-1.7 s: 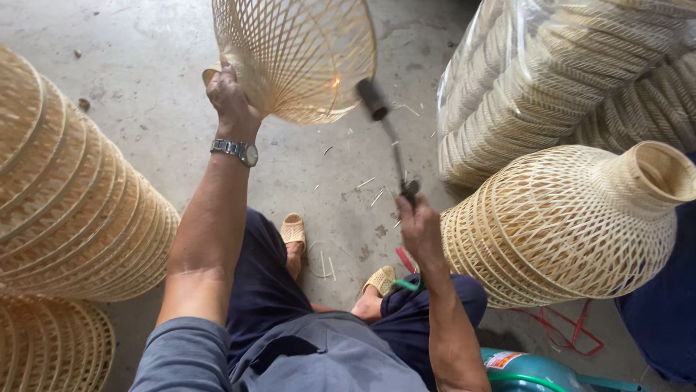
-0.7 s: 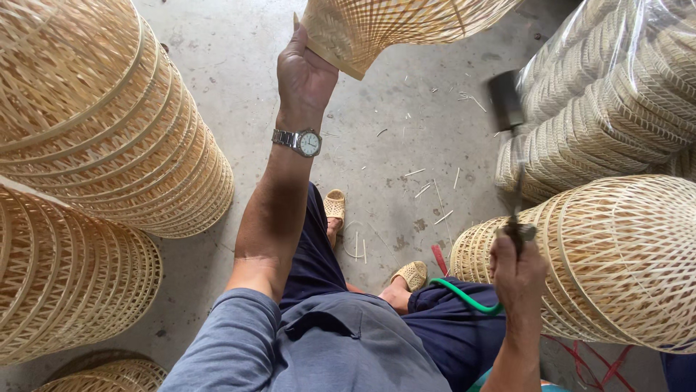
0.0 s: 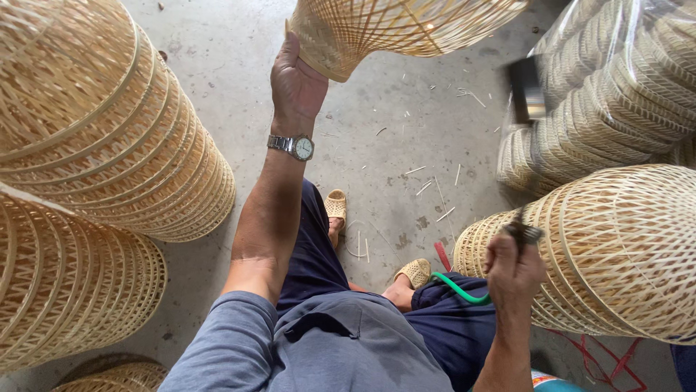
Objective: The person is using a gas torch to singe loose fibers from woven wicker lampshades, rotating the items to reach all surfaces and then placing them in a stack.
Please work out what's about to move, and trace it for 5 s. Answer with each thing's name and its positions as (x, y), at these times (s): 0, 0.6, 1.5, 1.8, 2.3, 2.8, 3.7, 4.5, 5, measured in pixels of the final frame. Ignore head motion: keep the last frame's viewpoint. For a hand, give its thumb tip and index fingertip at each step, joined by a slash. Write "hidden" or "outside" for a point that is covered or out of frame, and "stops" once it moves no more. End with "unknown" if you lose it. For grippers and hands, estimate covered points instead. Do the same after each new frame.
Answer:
woven wicker lampshade: (386, 22) (374, 17) (355, 36) (358, 36) (363, 36) (358, 44) (356, 44) (352, 48) (348, 49)
gas torch with green hose: (531, 163) (481, 176) (468, 154) (474, 148) (457, 156) (469, 156) (469, 149) (453, 164) (429, 159)
left hand: (286, 34)/(305, 13) (281, 40)/(297, 17) (299, 59)/(304, 50) (301, 58)/(306, 53) (304, 49)/(309, 42) (317, 57)/(315, 45) (310, 57)/(319, 56) (316, 66)/(316, 56) (314, 66)/(314, 54)
right hand: (502, 233)/(494, 238) (485, 242)/(482, 240) (456, 211)/(455, 222) (473, 202)/(474, 216) (459, 210)/(457, 220) (460, 208)/(468, 220) (462, 197)/(470, 208) (460, 209)/(465, 223) (446, 206)/(453, 216)

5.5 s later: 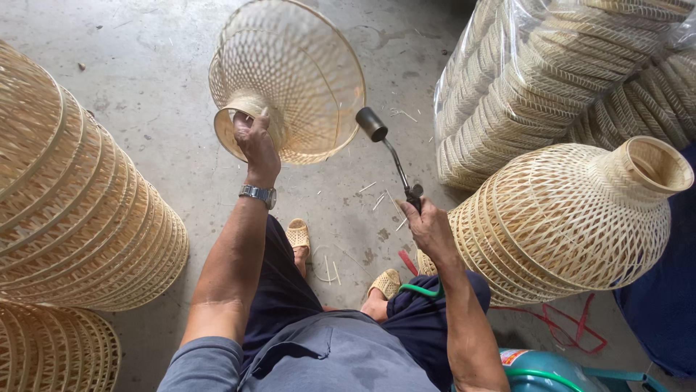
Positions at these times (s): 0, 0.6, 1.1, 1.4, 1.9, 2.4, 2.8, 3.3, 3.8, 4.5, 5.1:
woven wicker lampshade: (283, 87) (280, 81) (281, 82) (280, 81) (291, 79) (308, 73) (316, 79) (319, 93) (306, 108) (290, 105) (269, 76)
gas torch with green hose: (395, 160) (394, 160) (382, 167) (377, 166) (415, 146) (398, 137) (449, 113) (436, 110) (500, 117) (459, 138) (446, 168)
left hand: (261, 112)/(254, 97) (264, 111)/(260, 100) (255, 110)/(249, 97) (274, 114)/(273, 105) (288, 127)/(284, 117) (295, 135)/(306, 124) (299, 149)/(303, 139) (304, 156)/(304, 150) (222, 101)/(227, 98) (213, 123)/(221, 116) (195, 103)/(206, 95)
right hand: (402, 205)/(409, 215) (400, 204)/(406, 212) (402, 209)/(410, 223) (399, 209)/(405, 219) (418, 192)/(425, 207) (423, 186)/(435, 195) (462, 156)/(474, 172) (466, 152)/(476, 160) (536, 170)/(544, 190) (495, 180)/(505, 197) (485, 209)/(497, 225)

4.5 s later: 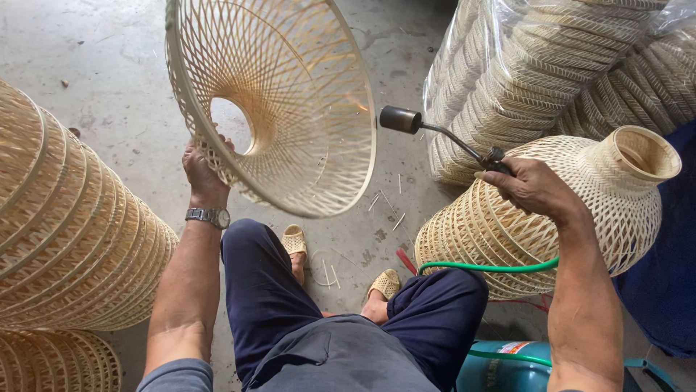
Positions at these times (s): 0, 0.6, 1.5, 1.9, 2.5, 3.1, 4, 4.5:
woven wicker lampshade: (277, 109) (253, 81) (288, 97) (296, 124) (286, 132) (286, 155) (304, 109) (310, 156)
gas torch with green hose: (448, 134) (437, 164) (443, 128) (448, 122) (444, 125) (481, 100) (412, 120) (460, 88)
left hand: (200, 132)/(208, 124) (180, 113)/(191, 104) (214, 92)/(217, 92) (235, 86)/(232, 94) (257, 90)/(248, 96) (197, 103)/(210, 102) (239, 163)/(251, 152) (281, 184)/(289, 173)
right hand: (486, 174)/(497, 190) (478, 204)/(490, 219) (480, 179)/(490, 196) (493, 166)/(499, 181) (494, 162)/(511, 171) (529, 144)/(544, 163) (436, 165)/(448, 168) (438, 153)/(445, 166)

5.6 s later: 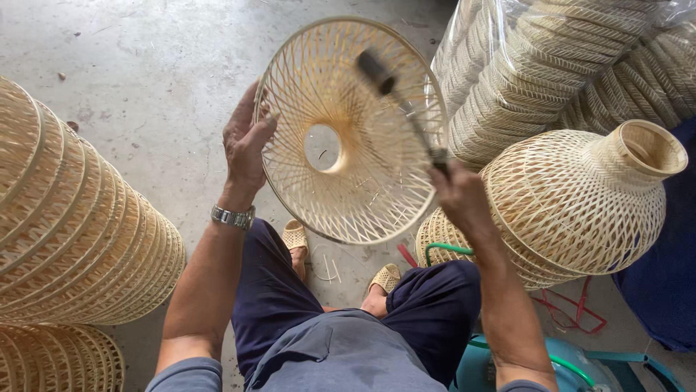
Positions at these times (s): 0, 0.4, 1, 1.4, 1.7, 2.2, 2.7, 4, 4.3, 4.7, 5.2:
woven wicker lampshade: (348, 133) (315, 100) (278, 64) (292, 59) (314, 61) (338, 60) (340, 56) (321, 31) (316, 29) (307, 40) (316, 62)
gas torch with green hose: (409, 114) (404, 123) (403, 148) (385, 129) (383, 89) (367, 113) (350, 88) (387, 107) (365, 133) (426, 127) (441, 112)
left hand: (272, 120)/(258, 81) (249, 110)/(223, 66) (204, 62)/(169, 2) (202, 50)/outside (215, 51)/outside (240, 56)/(229, 5) (238, 55)/(228, 9) (206, 34)/outside (203, 40)/outside (203, 48)/(177, 4) (221, 64)/(199, 24)
right hand: (433, 169)/(437, 174) (408, 175)/(419, 181) (423, 191)/(436, 197) (400, 172)/(414, 181) (395, 147)/(409, 154) (389, 153)/(403, 160) (388, 145)/(394, 153) (403, 154)/(410, 169) (390, 179)/(399, 186) (441, 176)/(444, 190) (441, 163)/(445, 180)

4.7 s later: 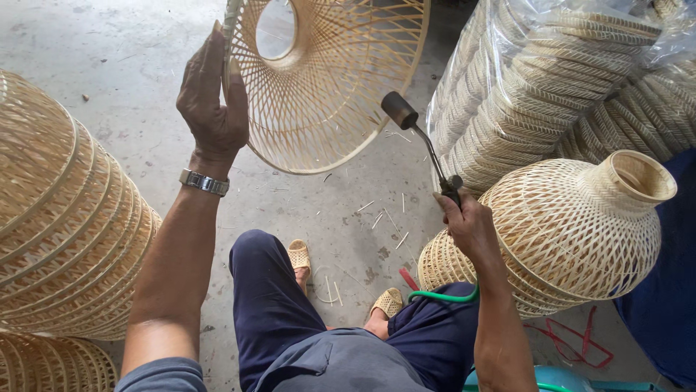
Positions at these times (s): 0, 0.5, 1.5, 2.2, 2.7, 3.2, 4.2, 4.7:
woven wicker lampshade: (324, 65) (331, 85) (324, 92) (327, 76) (337, 127) (406, 178) (346, 135) (316, 95)
gas torch with green hose: (428, 147) (442, 134) (447, 111) (498, 85) (476, 71) (458, 67) (457, 106) (425, 133)
left hand: (231, 69)/(213, 32) (245, 84)/(229, 49) (248, 79)/(236, 44) (235, 105)/(209, 77) (259, 192)/(233, 171) (319, 180)/(308, 158) (301, 69)/(299, 64) (244, 49)/(240, 37)
right hand: (442, 193)/(445, 207) (442, 181)/(445, 197) (454, 161)/(460, 177) (453, 159)/(458, 165) (436, 136)/(450, 141) (461, 136)/(478, 135) (459, 167)/(460, 166) (429, 179)/(439, 182)

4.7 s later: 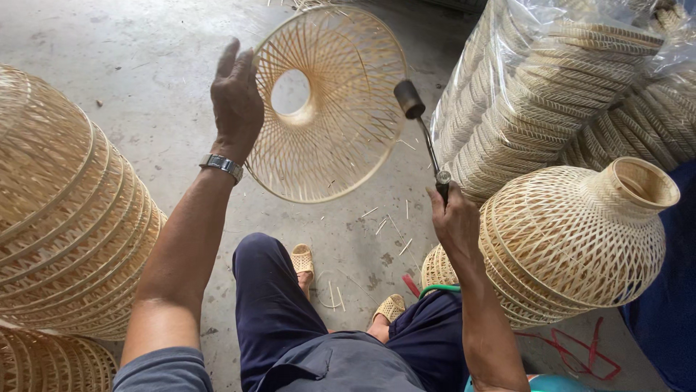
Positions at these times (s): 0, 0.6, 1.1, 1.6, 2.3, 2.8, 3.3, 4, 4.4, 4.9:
woven wicker lampshade: (322, 105) (316, 87) (332, 73) (348, 71) (360, 70) (357, 67) (368, 77) (374, 90) (343, 81) (328, 91)
gas torch with green hose: (428, 144) (429, 91) (426, 172) (411, 174) (360, 182) (360, 184) (381, 137) (368, 136) (428, 196) (413, 99)
left hand: (254, 60)/(251, 48) (243, 55)/(240, 35) (240, 51)/(235, 32) (246, 61)/(240, 40) (255, 68)/(248, 49) (247, 62)/(239, 43) (255, 75)/(249, 58) (269, 82)/(263, 64) (239, 56)/(235, 38) (244, 57)/(242, 43)
right hand: (432, 189)/(443, 192) (435, 150)/(441, 154) (433, 218)/(444, 219) (424, 219)/(430, 222) (389, 222)/(398, 228) (388, 230)/(397, 234) (396, 184)/(408, 196) (395, 182)/(397, 180) (441, 246)/(443, 254) (426, 166)/(428, 172)

